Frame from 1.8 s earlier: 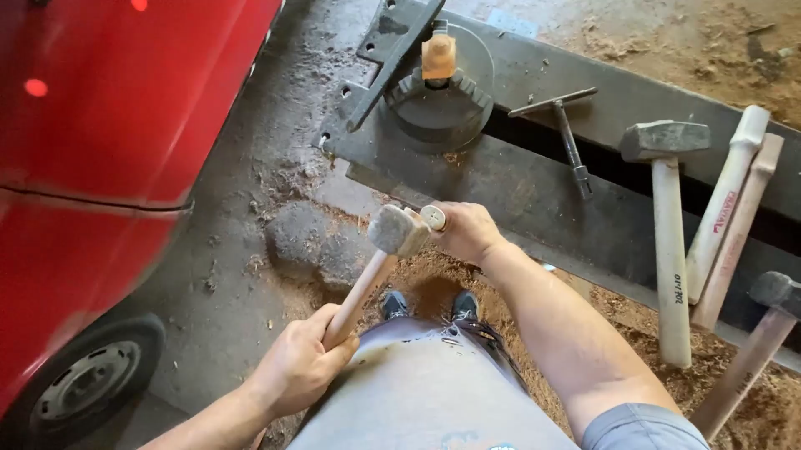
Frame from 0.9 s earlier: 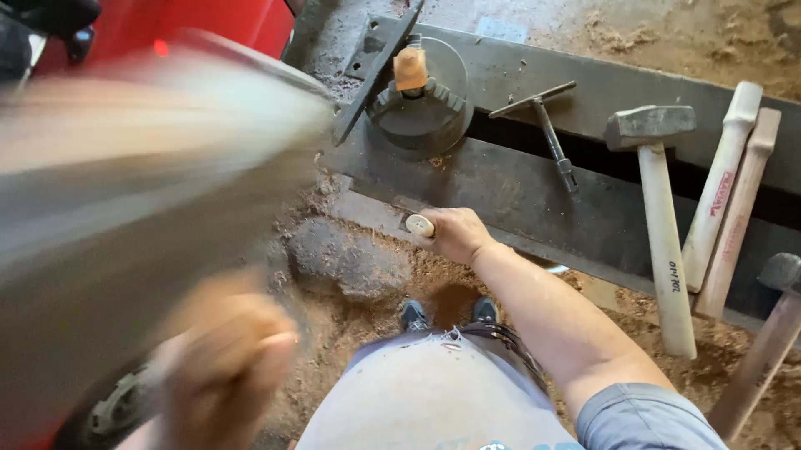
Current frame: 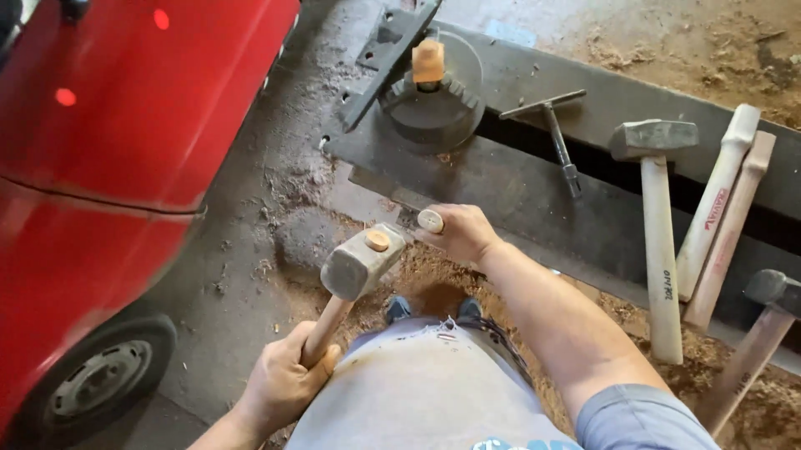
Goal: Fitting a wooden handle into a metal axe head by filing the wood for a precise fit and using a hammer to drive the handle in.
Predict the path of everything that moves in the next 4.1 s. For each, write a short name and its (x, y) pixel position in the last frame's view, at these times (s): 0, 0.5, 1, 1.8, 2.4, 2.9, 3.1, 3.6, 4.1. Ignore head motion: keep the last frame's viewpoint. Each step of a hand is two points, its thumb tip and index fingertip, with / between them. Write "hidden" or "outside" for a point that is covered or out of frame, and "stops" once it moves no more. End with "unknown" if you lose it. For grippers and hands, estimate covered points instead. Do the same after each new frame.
small sledgehammer with short wooden handle: (343, 295) (355, 292) (360, 250) (304, 296) (459, 191) (443, 178) stops
axe with pale wooden handle: (428, 222) (428, 222) (425, 225) (435, 227) (547, 353) (566, 350) (520, 307) (377, 282) (383, 302)
left hand: (336, 350)/(321, 357) (342, 350)/(331, 355) (354, 342)/(351, 332) (320, 369)/(312, 363) (415, 209)/(423, 188) (401, 244)/(388, 211) (363, 280)/(383, 264) (258, 323)/(256, 291) (284, 342)/(287, 307)
right hand: (419, 235)/(430, 230) (421, 234)/(418, 227) (425, 223)/(425, 218) (431, 242)/(435, 237) (516, 353)/(519, 337) (585, 380)/(593, 347) (584, 346)/(574, 299) (515, 266)/(457, 268) (441, 294)/(435, 309)

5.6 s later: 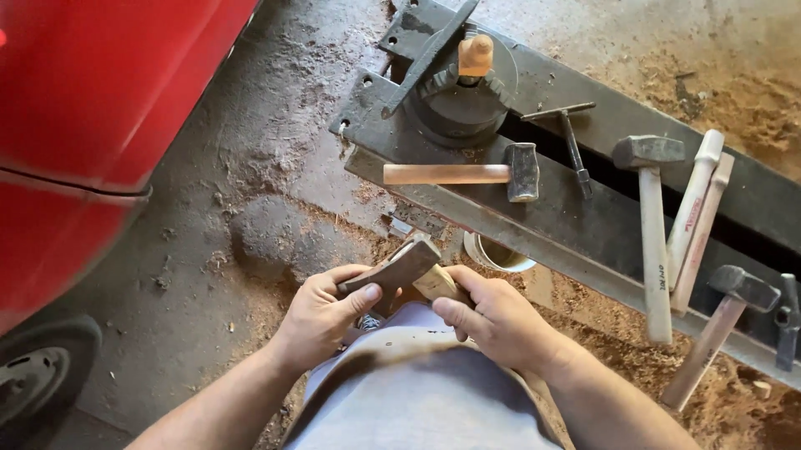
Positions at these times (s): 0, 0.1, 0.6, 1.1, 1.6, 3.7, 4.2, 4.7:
axe with pale wooden handle: (438, 285) (439, 285) (437, 280) (449, 316) (471, 323) (491, 334) stops
left hand: (380, 291)/(390, 280) (378, 291)/(389, 277) (365, 282)/(374, 262) (389, 340)/(407, 307) (380, 346)/(394, 321) unknown
right hand: (436, 304)/(438, 298) (436, 297)/(443, 312) (442, 314)/(457, 313) (426, 333)/(444, 328) (436, 332)/(449, 334) (463, 317)/(460, 327) (463, 314)/(464, 323) (452, 318)/(457, 327)

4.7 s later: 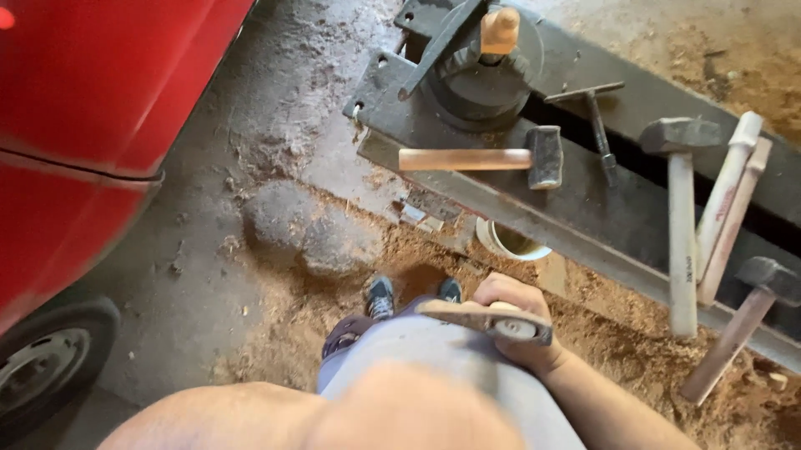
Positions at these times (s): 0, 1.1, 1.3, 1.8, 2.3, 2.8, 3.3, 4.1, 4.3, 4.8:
axe with pale wooden handle: (508, 326) (448, 278) (444, 277) (431, 273) (425, 269) (426, 270) (435, 301) (439, 320) (444, 326) (448, 328)
right hand: (471, 314)/(474, 322) (474, 314)/(496, 314) (471, 318)/(495, 321) (461, 328)/(485, 329) (460, 322)/(481, 321) (465, 312)/(489, 316) (474, 309)/(488, 305) (466, 323)/(466, 313) (461, 322)/(462, 321) (445, 336)/(460, 324)

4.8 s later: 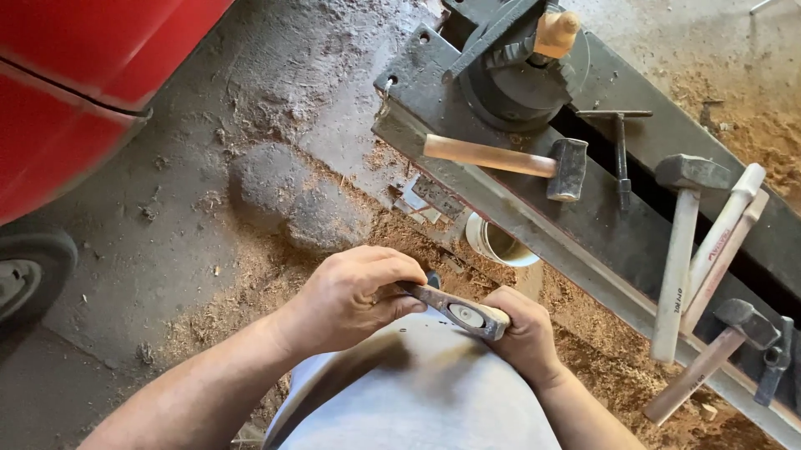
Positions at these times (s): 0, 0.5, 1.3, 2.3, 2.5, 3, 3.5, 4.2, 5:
axe with pale wooden handle: (473, 318) (476, 313) (474, 317) (496, 327) (494, 325) (489, 322) (480, 318) (464, 304) (433, 264)
left hand: (425, 307)/(424, 282) (428, 305)/(429, 284) (438, 315)/(434, 300) (482, 339)/(489, 323) (478, 334)/(481, 321) (475, 336)/(474, 317) (461, 332)/(467, 310) (447, 316)/(453, 285) (365, 243)/(368, 229)
right hand: (460, 325)/(475, 315) (461, 323)/(474, 316) (466, 313)/(473, 317) (460, 323)/(468, 317) (459, 322)/(476, 322) (455, 319)/(470, 320) (451, 315)/(463, 316) (448, 313)/(459, 305) (485, 315)/(494, 307)

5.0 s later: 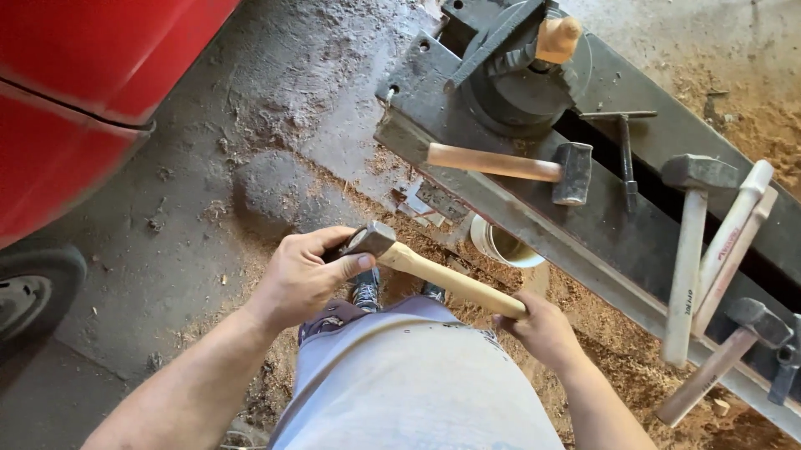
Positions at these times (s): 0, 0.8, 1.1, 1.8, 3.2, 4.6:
small sledgehammer with short wooden handle: (514, 166) (514, 166) (514, 166) (514, 166) (514, 166) (532, 272)
axe with pale wooden handle: (442, 276) (470, 293) (476, 306) (516, 269) (518, 207) (511, 212)
left hand: (375, 261)/(377, 246) (414, 305)/(440, 267) (442, 325)/(468, 288) (397, 234)/(407, 215) (467, 202)/(483, 165) (496, 345)/(485, 345)
right hand: (494, 323)/(503, 315) (470, 314)/(477, 297) (470, 308)/(466, 293) (627, 323)/(621, 308) (490, 213)/(497, 203) (491, 217)/(504, 218)

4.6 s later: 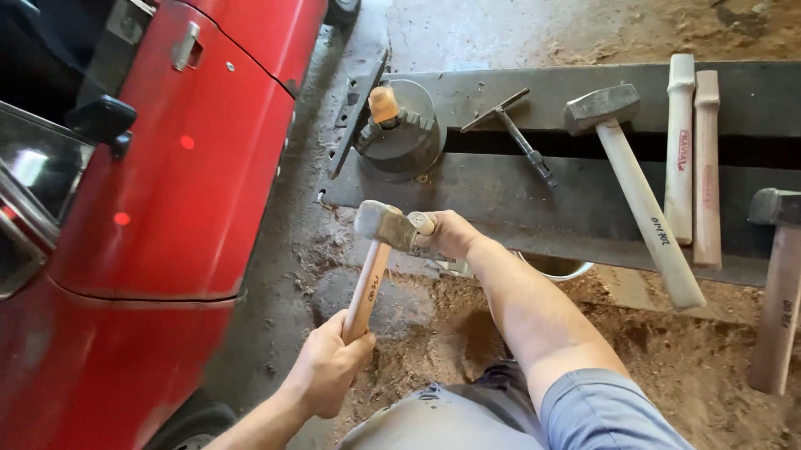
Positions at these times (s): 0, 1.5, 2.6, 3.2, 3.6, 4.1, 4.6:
small sledgehammer with short wooden handle: (374, 266) (359, 320) (333, 289) (393, 276) (447, 187) (431, 197) (431, 197)
axe with pale wooden handle: (423, 228) (422, 225) (423, 247) (513, 304) (592, 350) (419, 282) (303, 343)
left hand: (369, 337)/(360, 340) (358, 387)/(358, 385) (356, 340)/(341, 350) (373, 320)/(365, 325) (422, 213)/(413, 193) (371, 310)/(350, 283) (211, 409)/(224, 384)
right hand: (410, 239)/(416, 235) (412, 245)/(415, 235) (420, 229)/(420, 230) (479, 317)/(490, 315) (556, 349)/(571, 352) (450, 290)/(444, 287) (385, 300)/(364, 292)

